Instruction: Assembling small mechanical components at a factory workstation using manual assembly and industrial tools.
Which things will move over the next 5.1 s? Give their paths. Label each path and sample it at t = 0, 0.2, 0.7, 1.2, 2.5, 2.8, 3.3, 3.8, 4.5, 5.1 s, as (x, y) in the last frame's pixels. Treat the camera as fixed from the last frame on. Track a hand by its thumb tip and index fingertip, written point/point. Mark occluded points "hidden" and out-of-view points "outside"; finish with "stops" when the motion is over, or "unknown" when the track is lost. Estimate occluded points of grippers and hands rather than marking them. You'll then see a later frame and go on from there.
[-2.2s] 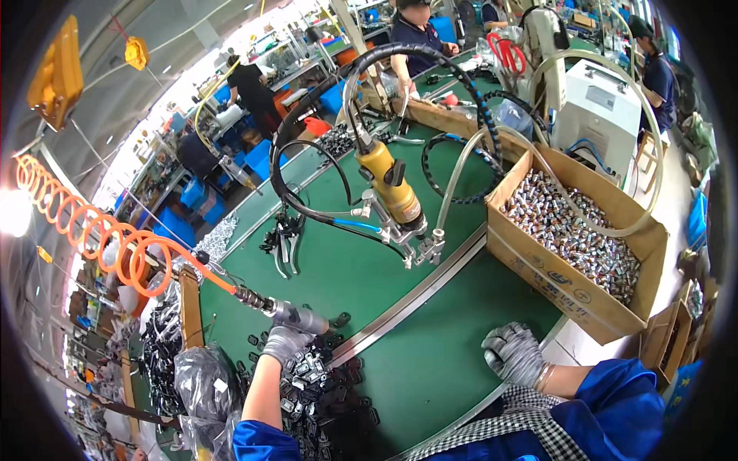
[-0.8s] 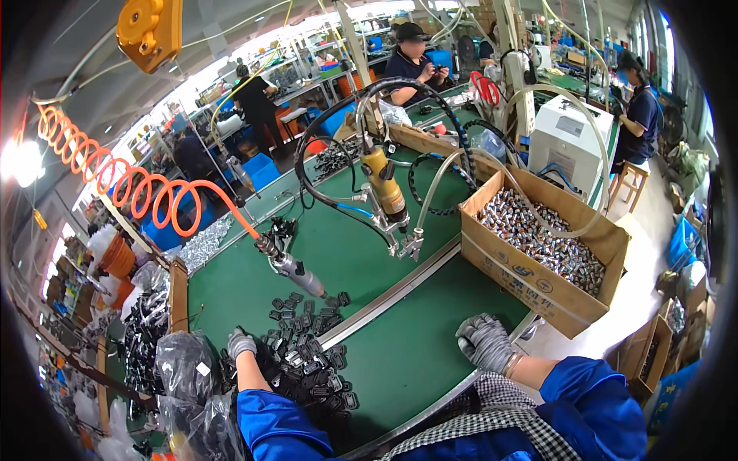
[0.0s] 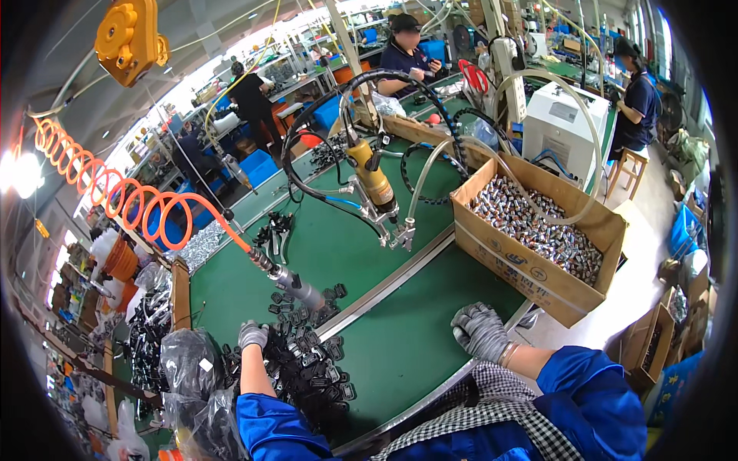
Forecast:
pile of black plastic covers: (302, 360) (302, 360) (302, 360) (302, 360) (310, 364) (314, 359) (317, 363) (316, 370) (314, 364) (309, 376)
left hand: (267, 327)/(253, 323) (269, 334)/(258, 328) (277, 319)/(260, 315) (280, 330)/(269, 329) (303, 331)/(296, 327) (316, 294)/(297, 287) (322, 313)/(313, 301) (319, 318)/(305, 307) (337, 311)/(330, 304) (339, 339)/(332, 331)
right hand: (460, 333)/(458, 324) (460, 333)/(458, 325) (459, 329)/(458, 322) (458, 335)/(456, 327) (462, 328)/(459, 322) (463, 327)/(460, 321) (462, 328)/(460, 321) (463, 329)/(459, 322) (358, 293)/(355, 279) (356, 329)/(352, 321)

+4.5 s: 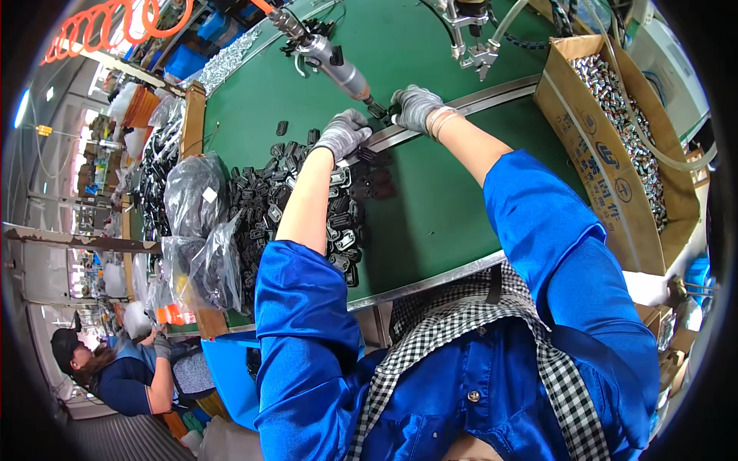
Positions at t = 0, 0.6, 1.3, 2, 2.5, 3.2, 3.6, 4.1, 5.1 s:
pile of black plastic covers: (329, 198) (321, 215) (329, 207) (321, 205) (318, 211) (327, 209) (323, 214) (317, 229) (312, 228)
left hand: (369, 135)/(362, 125) (364, 169)/(358, 158) (346, 140)/(337, 131) (359, 134)/(340, 123) (297, 140)/(281, 139) (301, 152)/(297, 142) (309, 157)/(309, 144) (291, 179)/(284, 167) (298, 190)/(291, 182)
right hand: (399, 117)/(398, 101) (389, 161)/(386, 150) (376, 130)/(374, 119) (374, 117)/(381, 99) (380, 153)/(388, 143) (330, 152)/(326, 132) (321, 160)/(313, 140) (335, 154)/(324, 145) (360, 182)/(347, 170)

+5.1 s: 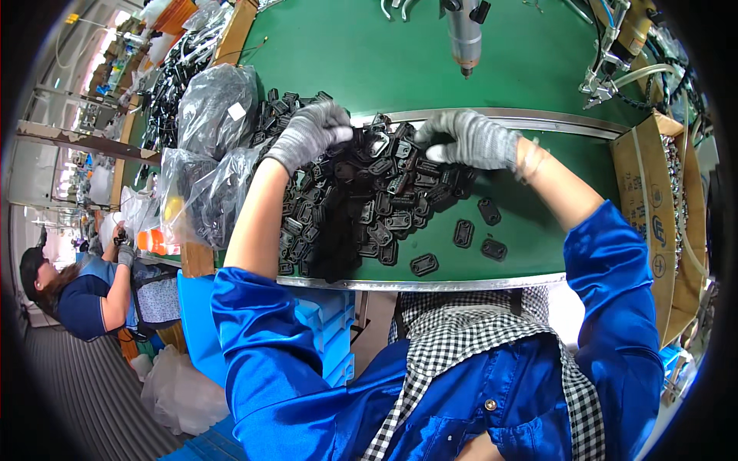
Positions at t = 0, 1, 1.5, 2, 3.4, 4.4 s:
pile of black plastic covers: (363, 184) (366, 186) (368, 178) (361, 186) (351, 198) (359, 190)
left hand: (351, 135)/(345, 125) (353, 100)/(341, 91) (300, 89)/(265, 90) (302, 94)/(285, 92) (335, 159)/(332, 146) (324, 122)/(314, 110)
right hand: (433, 153)/(422, 135) (462, 152)/(460, 131) (398, 124)/(391, 105) (337, 106)/(345, 78) (351, 145)/(342, 127) (338, 104)/(340, 88)

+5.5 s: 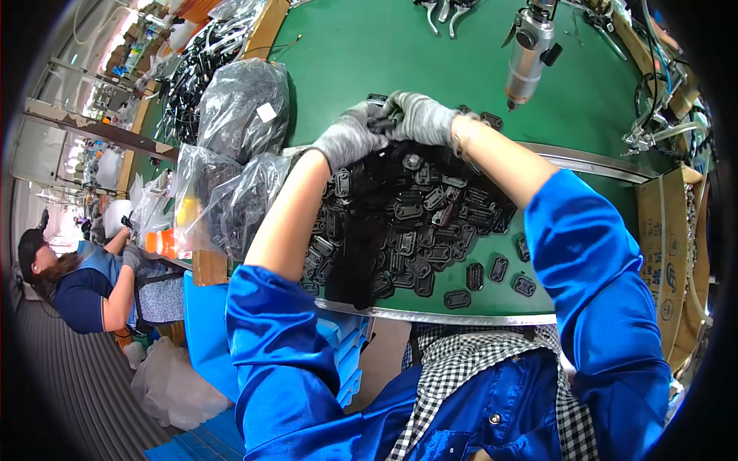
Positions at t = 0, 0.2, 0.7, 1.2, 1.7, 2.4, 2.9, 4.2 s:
pile of black plastic covers: (398, 210) (397, 218) (417, 201) (418, 200) (416, 222) (419, 209) (420, 222) (419, 213)
left hand: (391, 143)/(386, 113) (385, 186)/(386, 155) (387, 109)/(367, 94) (413, 114)/(409, 100) (441, 184)/(449, 171) (425, 129)/(413, 109) (444, 179)/(439, 160) (409, 128)/(401, 126)
right hand: (390, 135)/(384, 115) (415, 176)/(404, 146) (442, 124)/(466, 86) (423, 136)/(432, 114) (473, 194)/(471, 180) (439, 126)/(445, 105) (465, 162)/(466, 149) (437, 124)/(434, 114)

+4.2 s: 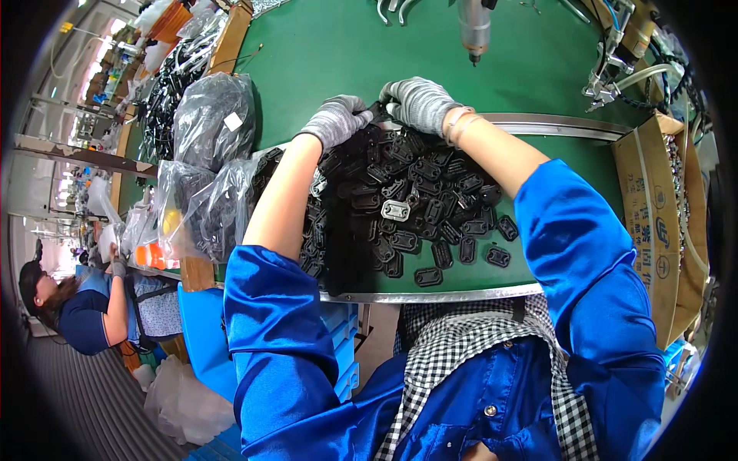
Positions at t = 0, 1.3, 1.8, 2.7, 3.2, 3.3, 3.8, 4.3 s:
pile of black plastic covers: (383, 196) (400, 202) (409, 207) stops
small black plastic cover: hidden (361, 88) (357, 90) hidden hidden hidden (552, 270) (565, 289)
left hand: (368, 116)/(361, 115) (393, 145)/(393, 139) (364, 92)/(341, 85) (383, 119)/(376, 113) (383, 108)/(377, 108) (421, 106)/(417, 98) (549, 233)/(550, 244) (564, 240)/(568, 260)
right hand: (392, 108)/(389, 99) (464, 149)/(460, 138) (467, 161)/(466, 149) (574, 226)/(573, 218) (578, 231)/(579, 225) (578, 235)/(580, 227) (566, 271)/(576, 249) (570, 282)/(577, 267)

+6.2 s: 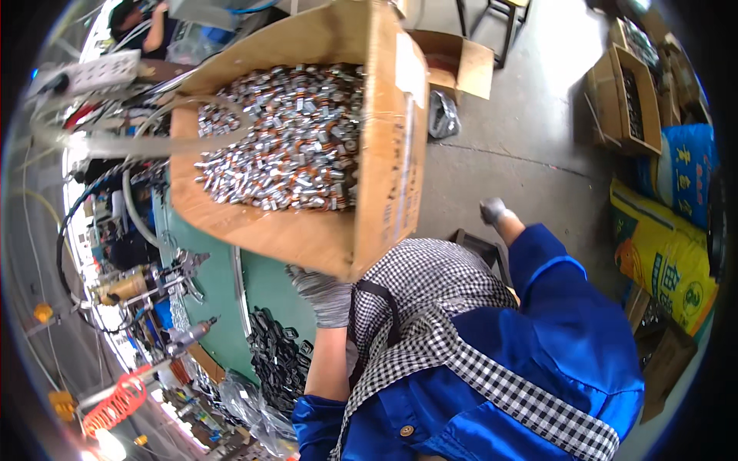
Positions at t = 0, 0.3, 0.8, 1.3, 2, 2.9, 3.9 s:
left hand: (347, 254)/(312, 242) (352, 231)/(317, 229) (353, 195)/(325, 190) (329, 177)/(310, 164) (328, 210)/(321, 214) (314, 219)/(306, 210) (304, 220)/(301, 211)
right hand: (482, 214)/(485, 214) (490, 212)/(490, 218) (491, 141)/(488, 144) (495, 19)/(457, 9) (342, 51)/(349, 38) (369, 59)/(367, 49) (368, 113)/(361, 108)

